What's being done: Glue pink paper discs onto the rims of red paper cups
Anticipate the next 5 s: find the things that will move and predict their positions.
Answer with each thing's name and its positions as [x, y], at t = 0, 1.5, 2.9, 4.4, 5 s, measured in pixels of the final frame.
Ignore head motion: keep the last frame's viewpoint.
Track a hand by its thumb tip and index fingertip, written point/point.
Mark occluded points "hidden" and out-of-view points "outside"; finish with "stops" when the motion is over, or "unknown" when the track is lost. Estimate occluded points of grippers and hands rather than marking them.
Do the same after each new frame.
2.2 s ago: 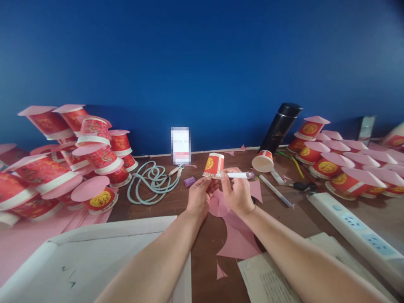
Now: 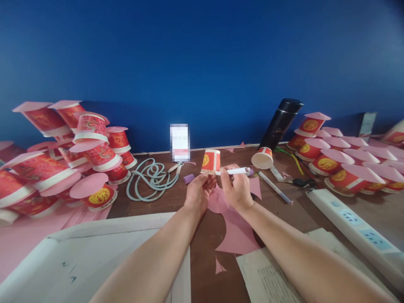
right hand: [223, 169]/[221, 172] [223, 169]/[222, 172] [225, 168]/[223, 169] [231, 162]/[234, 153] [219, 172]/[217, 170]

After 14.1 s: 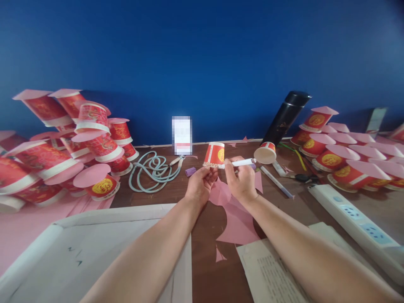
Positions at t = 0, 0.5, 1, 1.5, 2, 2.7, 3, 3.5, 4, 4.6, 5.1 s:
white marker pen with purple end: [240, 162] [238, 161] [238, 162] [233, 172] [233, 170] stops
left hand: [209, 167]/[210, 166] [209, 165]/[210, 166] [217, 167]/[219, 167] [214, 165]/[214, 167] stops
right hand: [226, 160]/[226, 165] [228, 156]/[230, 151] [229, 157]/[233, 151] [220, 168]/[219, 167] [220, 167]/[220, 167] [222, 166]/[222, 165] stops

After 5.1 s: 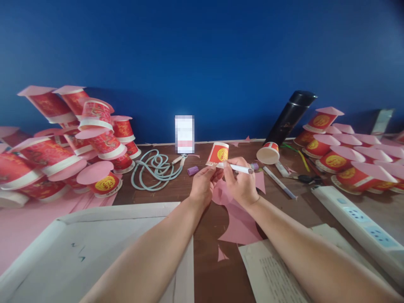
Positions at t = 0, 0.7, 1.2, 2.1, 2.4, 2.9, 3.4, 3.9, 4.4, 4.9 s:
white marker pen with purple end: [239, 168] [237, 169] [239, 168] [239, 168] [240, 167] [240, 167] [241, 167] [241, 167] [242, 160] [241, 162]
left hand: [217, 166]/[217, 166] [216, 166]/[216, 166] [214, 166]/[216, 165] [214, 166]/[215, 165] [215, 166]/[215, 165] [214, 166]/[215, 165] [214, 166]/[214, 167] [213, 166]/[213, 166] [214, 165]/[214, 166] [227, 167]/[227, 166]
right hand: [226, 164]/[227, 165] [225, 165]/[226, 167] [226, 164]/[227, 167] [227, 164]/[227, 167] [227, 164]/[228, 168] [227, 163]/[228, 167] [229, 163]/[229, 166] [228, 163]/[228, 167] [233, 155]/[235, 150] [232, 156]/[234, 152]

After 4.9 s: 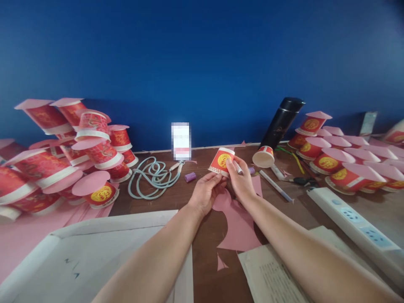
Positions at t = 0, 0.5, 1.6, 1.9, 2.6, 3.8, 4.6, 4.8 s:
red paper cup with gold emblem: [222, 162] [214, 160] [213, 158] [214, 159] stops
white marker pen with purple end: [237, 167] [236, 176] [235, 177] [236, 177] [237, 176] stops
left hand: [223, 173]/[224, 172] [215, 170]/[216, 170] stops
right hand: [228, 161]/[230, 157] [226, 167]/[223, 160] [221, 172]/[221, 172] [222, 171]/[222, 170] stops

